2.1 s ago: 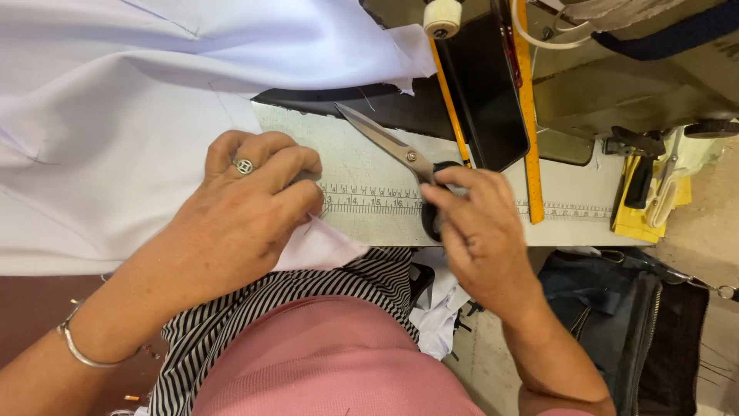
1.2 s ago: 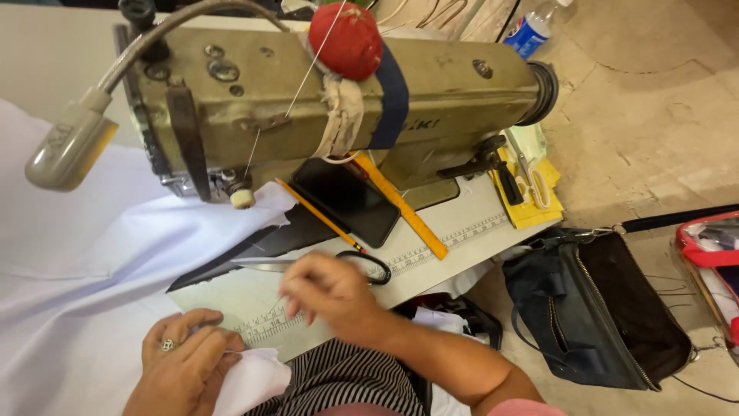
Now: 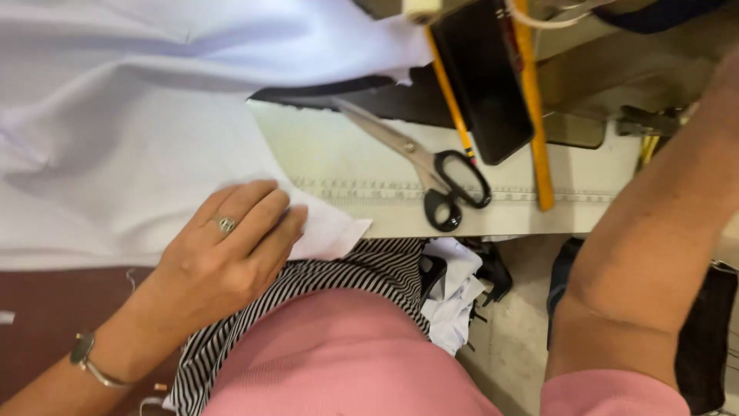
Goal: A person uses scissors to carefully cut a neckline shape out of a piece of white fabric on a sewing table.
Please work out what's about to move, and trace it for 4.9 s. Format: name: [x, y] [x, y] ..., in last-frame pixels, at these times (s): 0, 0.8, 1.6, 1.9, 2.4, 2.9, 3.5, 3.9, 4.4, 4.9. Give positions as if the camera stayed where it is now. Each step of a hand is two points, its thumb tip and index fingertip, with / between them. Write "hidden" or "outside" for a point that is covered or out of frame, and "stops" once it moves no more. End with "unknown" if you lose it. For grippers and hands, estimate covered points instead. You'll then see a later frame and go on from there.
black-handled scissors: [412, 149] [390, 166] [403, 260] [399, 261] [392, 267] [391, 274] [393, 273] [382, 268] [377, 265] [370, 263]
white fabric: [144, 121] [158, 160] [163, 162] [160, 160] [158, 165] [153, 167] [151, 167] [147, 169] stops
left hand: [303, 224]/[297, 210] [291, 253]/[303, 236] [312, 253]/[322, 240] [313, 253]/[322, 240] [319, 259]/[322, 240] [314, 262]/[321, 239] [315, 259]/[319, 240] [314, 260]/[318, 244] [313, 263]/[317, 245] [311, 267]/[316, 247]
right hand: [517, 45]/[570, 26] [421, 219]/[411, 173] [473, 295]/[429, 275] [465, 300]/[425, 277] [438, 332]/[419, 280] [432, 336]/[416, 284] [437, 336]/[421, 288] [428, 330]/[409, 279] [423, 327]/[407, 276] [418, 324]/[402, 273]

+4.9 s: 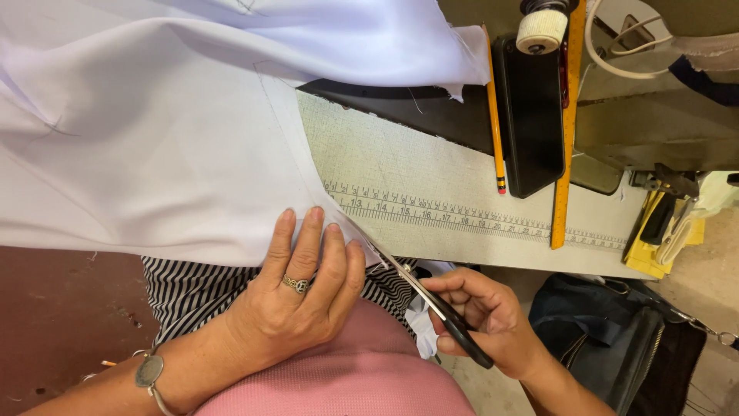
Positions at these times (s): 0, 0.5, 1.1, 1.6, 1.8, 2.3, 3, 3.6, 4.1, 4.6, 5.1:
black-handled scissors: [404, 273] [402, 267] [393, 266] [387, 268] [380, 268] [384, 280] [374, 272] [381, 282] [381, 280] stops
white fabric: [179, 116] [176, 114] [164, 98] [172, 89] [166, 88] [178, 100] [176, 94] [187, 102] [196, 110] [183, 106] [171, 96]
left hand: [349, 269]/[354, 246] [350, 268]/[354, 246] [356, 271]/[355, 251] [318, 198]/[270, 75] [327, 207]/[274, 90] [335, 219]/[268, 113] [339, 224]/[271, 117] [348, 232]/[279, 132] [341, 235]/[294, 141] [346, 233]/[291, 145] [347, 231]/[289, 146]
right hand: [435, 343]/[424, 285] [431, 338]/[421, 281] [418, 337]/[411, 279] [413, 337]/[406, 281] [405, 338]/[399, 281] [405, 354]/[402, 297] [393, 348]/[391, 290] [400, 358]/[396, 301] [396, 358]/[396, 294] [390, 355]/[394, 294] [391, 352]/[394, 295]

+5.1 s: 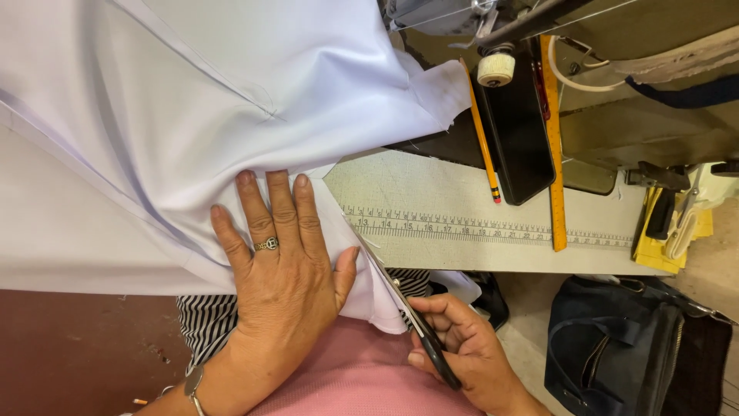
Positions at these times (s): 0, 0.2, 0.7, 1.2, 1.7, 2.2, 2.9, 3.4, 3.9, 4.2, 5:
black-handled scissors: [393, 287] [393, 287] [405, 290] [398, 260] [395, 255] [392, 256] [393, 258] [393, 259] [392, 259] [393, 258] [388, 253]
white fabric: [202, 144] [199, 142] [201, 137] [209, 136] [207, 139] [203, 138] [210, 137] [199, 134] [190, 134] [207, 136] [212, 134]
left hand: [358, 247]/[301, 177] [354, 246]/[299, 175] [332, 222]/[291, 126] [345, 217]/[293, 112] [345, 219]/[296, 110] [345, 226]/[302, 121] [345, 236]/[304, 131] [305, 211]/[246, 145] [304, 219]/[233, 148] [327, 222]/[305, 170] [335, 229]/[307, 167]
right hand: [408, 358]/[407, 304] [410, 356]/[407, 305] [415, 340]/[410, 296] [418, 325]/[410, 279] [416, 325]/[410, 275] [416, 324]/[409, 274] [415, 328]/[409, 277] [413, 328]/[408, 277] [416, 327]/[409, 278] [414, 327]/[407, 277] [409, 324]/[403, 271]

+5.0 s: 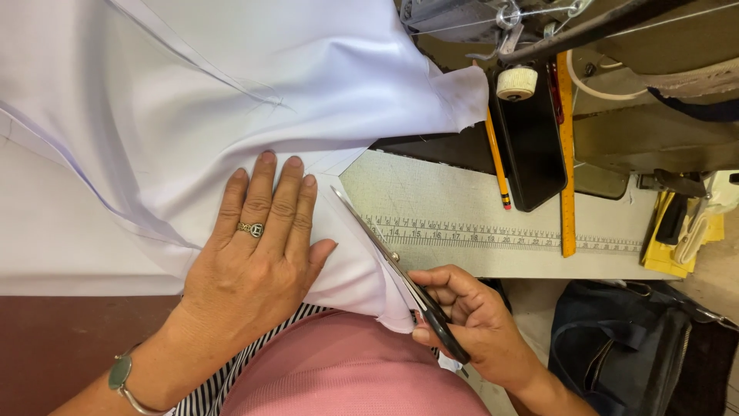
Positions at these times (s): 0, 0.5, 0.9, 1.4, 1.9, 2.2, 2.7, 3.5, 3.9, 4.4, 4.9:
black-handled scissors: [393, 261] [389, 260] [392, 263] [390, 261] [386, 270] [446, 275] [428, 286] [411, 262] [408, 259] stops
white fabric: [214, 144] [216, 149] [218, 154] [217, 155] [212, 152] [224, 140] [251, 156] [225, 138] [223, 137] [221, 140] [217, 139]
left hand: [340, 241]/[311, 178] [342, 244]/[316, 183] [344, 246]/[316, 189] [343, 250]/[319, 193] [338, 220]/[301, 165] [341, 222]/[313, 136] [267, 209]/[314, 137] [318, 231]/[327, 136] [318, 229]/[328, 140] [319, 229]/[333, 148] [319, 229]/[332, 149]
right hand: [413, 334]/[408, 279] [409, 333]/[405, 278] [415, 335]/[409, 281] [412, 333]/[407, 281] [406, 341]/[401, 286] [485, 344]/[464, 289] [469, 357]/[446, 302] [454, 331]/[428, 280] [450, 329]/[426, 277] [449, 328]/[426, 280] [449, 323]/[422, 275]

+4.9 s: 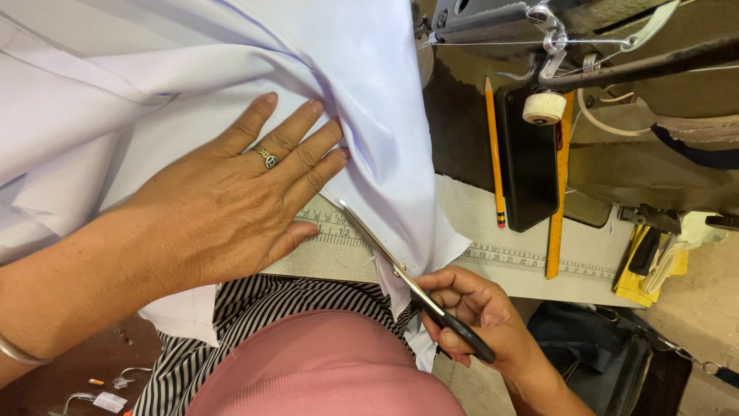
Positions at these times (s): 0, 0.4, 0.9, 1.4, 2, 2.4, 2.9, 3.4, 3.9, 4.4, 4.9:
black-handled scissors: [400, 270] [398, 265] [399, 267] [398, 268] [392, 262] [390, 262] [384, 255] [387, 257] [379, 245] [383, 245] [379, 239]
white fabric: [222, 127] [219, 127] [218, 130] [217, 129] [215, 123] [209, 120] [204, 122] [203, 122] [198, 121] [195, 122] [187, 122]
left hand: [319, 232]/[341, 151] [318, 231]/[341, 151] [319, 233]/[342, 153] [320, 234]/[343, 152] [318, 226]/[342, 143] [281, 205]/[282, 133] stops
right hand: [439, 339]/[414, 287] [442, 333]/[413, 283] [438, 341]/[415, 284] [434, 338]/[414, 286] [425, 335]/[406, 278] [424, 329]/[404, 282] [420, 327]/[399, 277] [421, 329]/[403, 276] [417, 313]/[396, 264] [422, 319]/[400, 264] [424, 305]/[398, 257]

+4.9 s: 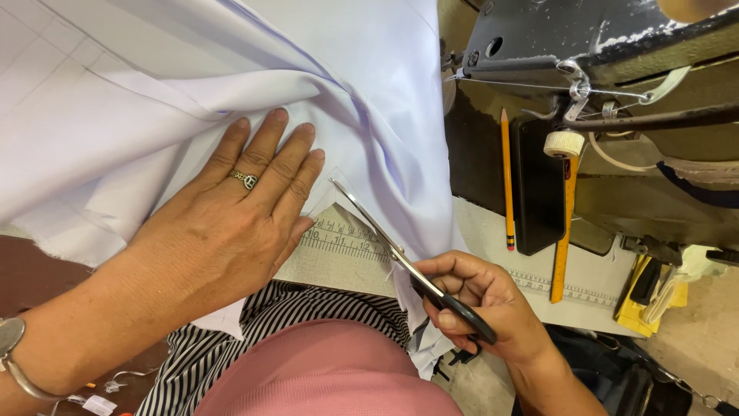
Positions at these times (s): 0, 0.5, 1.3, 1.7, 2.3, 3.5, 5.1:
black-handled scissors: [398, 254] [401, 255] [401, 254] [426, 237] [415, 224] [415, 220] [445, 346]
white fabric: [237, 136] [235, 135] [233, 120] [230, 112] [228, 114] [229, 122] hidden
left hand: [312, 221]/[318, 154] [312, 224]/[316, 157] [329, 167]/[313, 179] [323, 153]/[324, 166] [305, 149]/[322, 170] [312, 151]/[326, 163] unknown
right hand: [440, 320]/[414, 273] [443, 319]/[416, 273] [446, 316]/[414, 272] [458, 295]/[451, 252] [455, 273]/[441, 236] [464, 265]/[438, 230] outside/[455, 362]

